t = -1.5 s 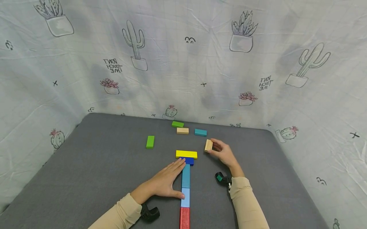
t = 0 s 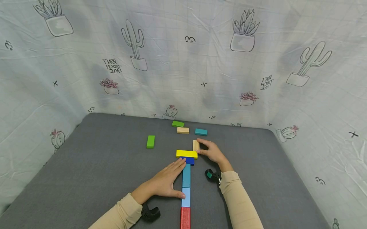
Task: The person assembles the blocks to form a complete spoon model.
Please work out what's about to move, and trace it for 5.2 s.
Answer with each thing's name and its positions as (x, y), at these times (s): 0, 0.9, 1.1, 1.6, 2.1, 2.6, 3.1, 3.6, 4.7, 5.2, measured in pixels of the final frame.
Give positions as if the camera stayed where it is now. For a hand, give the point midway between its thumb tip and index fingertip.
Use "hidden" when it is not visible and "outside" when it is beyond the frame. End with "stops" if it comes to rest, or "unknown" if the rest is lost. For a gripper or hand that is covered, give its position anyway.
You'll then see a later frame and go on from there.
green block: (151, 142) (151, 142) (151, 142) (151, 142) (151, 142) (151, 142) (152, 142) (151, 141) (165, 143) (176, 142)

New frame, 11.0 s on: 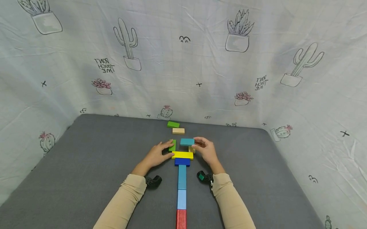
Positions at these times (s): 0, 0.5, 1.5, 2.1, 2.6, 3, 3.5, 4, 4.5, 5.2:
short teal block: (188, 142) (183, 146) stops
right hand: (191, 143) (186, 145) (185, 148) (184, 148) (185, 149) (188, 144) (188, 137) (184, 132) stops

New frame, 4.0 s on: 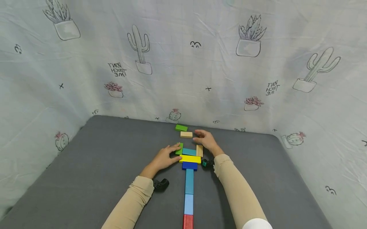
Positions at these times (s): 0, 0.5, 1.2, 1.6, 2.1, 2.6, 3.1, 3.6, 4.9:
plain wooden block: (186, 134) (186, 134) (189, 134) (192, 135) (191, 141) (190, 143) stops
right hand: (192, 135) (190, 135) (192, 135) (194, 135) (194, 141) (193, 144) (193, 146) (193, 147) (192, 131)

